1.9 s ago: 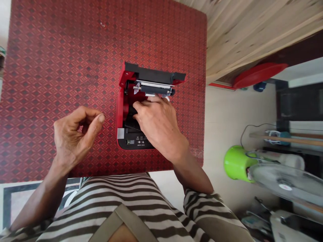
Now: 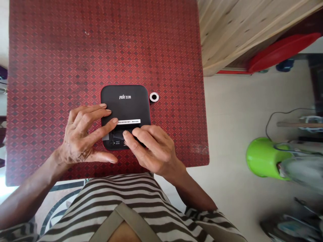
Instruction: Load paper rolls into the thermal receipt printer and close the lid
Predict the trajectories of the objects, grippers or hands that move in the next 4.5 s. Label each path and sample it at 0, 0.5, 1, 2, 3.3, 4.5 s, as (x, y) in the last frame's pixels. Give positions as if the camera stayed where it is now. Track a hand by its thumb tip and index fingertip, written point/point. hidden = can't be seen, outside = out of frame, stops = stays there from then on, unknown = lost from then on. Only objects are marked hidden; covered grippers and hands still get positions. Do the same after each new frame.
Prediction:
right hand: (130, 140)/(123, 138) (162, 133)/(157, 124) (148, 130)/(141, 122) (150, 130)/(139, 129) (148, 129)/(140, 123) (118, 105)/(116, 107)

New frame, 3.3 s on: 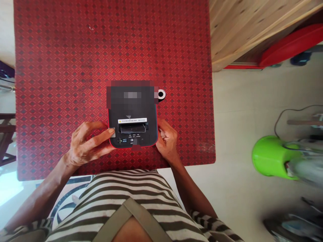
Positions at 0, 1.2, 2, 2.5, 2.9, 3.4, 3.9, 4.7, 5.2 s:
black and red receipt printer with hinged lid: (133, 116) (131, 109) stops
black paper roll with white end: hidden hidden (170, 114) (159, 121) stops
black paper roll with white end: (160, 95) (160, 95) (160, 95) (160, 95) (158, 94) (144, 117) (126, 111) (130, 109) (130, 109)
left hand: (114, 146)/(113, 133) (125, 146)/(103, 110) (124, 145)/(109, 110) (124, 142)/(109, 110) (124, 143)/(109, 110) (124, 143)/(110, 110) (124, 142)/(110, 110) (124, 148)/(108, 110) unknown
right hand: (154, 127)/(146, 121) (124, 102)/(121, 104) (166, 118)/(170, 110) (163, 125)/(162, 110) (155, 100)/(157, 91) (147, 124)/(144, 115) (132, 108)/(129, 112) (129, 133)/(127, 129) (132, 135)/(133, 133)

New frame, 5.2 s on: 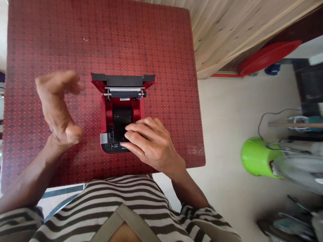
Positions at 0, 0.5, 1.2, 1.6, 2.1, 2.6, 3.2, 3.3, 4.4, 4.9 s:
right hand: (124, 141)/(125, 139) (124, 144)/(127, 144) (133, 143)/(135, 129) (145, 152)/(149, 103) (131, 148)/(143, 100) (159, 140)/(156, 115) (144, 140)/(150, 119) (144, 141)/(150, 119) (144, 131)/(142, 122) (136, 120)/(127, 117)

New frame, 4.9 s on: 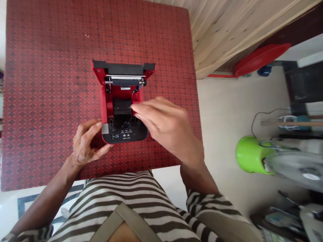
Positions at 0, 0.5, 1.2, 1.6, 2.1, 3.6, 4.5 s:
black paper roll with white end: hidden hidden (148, 124) (148, 124) (148, 124) (120, 111) (122, 108)
black paper roll with white end: (122, 107) (118, 108) (182, 82) (150, 96) stops
left hand: (113, 142)/(102, 125) (114, 143)/(101, 124) (114, 142)/(102, 123) (113, 141)/(102, 124) (112, 141)/(101, 122) (114, 143)/(102, 123) (101, 113)/(70, 40)
right hand: (140, 114)/(131, 112) (122, 102)/(117, 105) (171, 89)/(177, 77) (143, 100)/(146, 94) (157, 113)/(154, 110) (124, 106)/(118, 109) (128, 122)/(124, 120)

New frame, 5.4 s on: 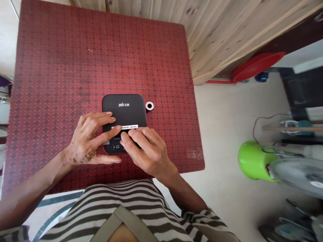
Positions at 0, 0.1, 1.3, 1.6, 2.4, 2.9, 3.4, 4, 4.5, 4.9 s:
black paper roll with white end: (122, 120) (122, 120) (122, 120) (122, 120) (122, 120) (118, 119) (135, 124) (150, 130) stops
black paper roll with white end: (149, 106) (149, 106) (149, 106) (149, 106) (149, 106) (149, 106) (149, 106) (149, 106) (149, 106) (186, 134)
left hand: (121, 160)/(120, 130) (121, 160)/(121, 130) (113, 153)/(107, 141) (114, 151)/(107, 138) (113, 152)/(104, 137) (113, 152)/(104, 134) (114, 152)/(103, 135) (115, 150)/(103, 134) (116, 149)/(101, 132) (117, 151)/(101, 132)
right hand: (124, 141)/(122, 138) (125, 141)/(123, 136) (145, 138)/(140, 139) (145, 137)/(141, 139) (135, 121)/(126, 118) (122, 117)/(120, 119) (136, 127)/(131, 120) (149, 136)/(146, 128) (148, 114)/(150, 101) (175, 126)/(164, 111)

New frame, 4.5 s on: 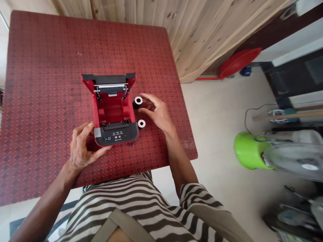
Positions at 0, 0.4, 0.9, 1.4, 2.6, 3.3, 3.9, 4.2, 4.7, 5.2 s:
black paper roll with white end: (137, 102) (166, 116) (111, 112) (111, 115) (113, 111) hidden hidden hidden hidden hidden
left hand: (110, 143)/(92, 125) (111, 146)/(93, 125) (111, 147)/(93, 123) (111, 148)/(93, 123) (88, 111)/(72, 64) (113, 154)/(111, 119) (115, 150)/(111, 121) (110, 152)/(99, 119) (107, 145)/(99, 131) (107, 145)/(99, 130)
right hand: (139, 109)/(139, 97) (157, 111)/(148, 99) (113, 112)/(110, 115) (112, 110)/(109, 113) (112, 130)/(114, 129) (119, 135)/(114, 135) (119, 136)/(111, 133) (139, 125)/(138, 113) (147, 111)/(145, 112) (148, 111)/(145, 112)

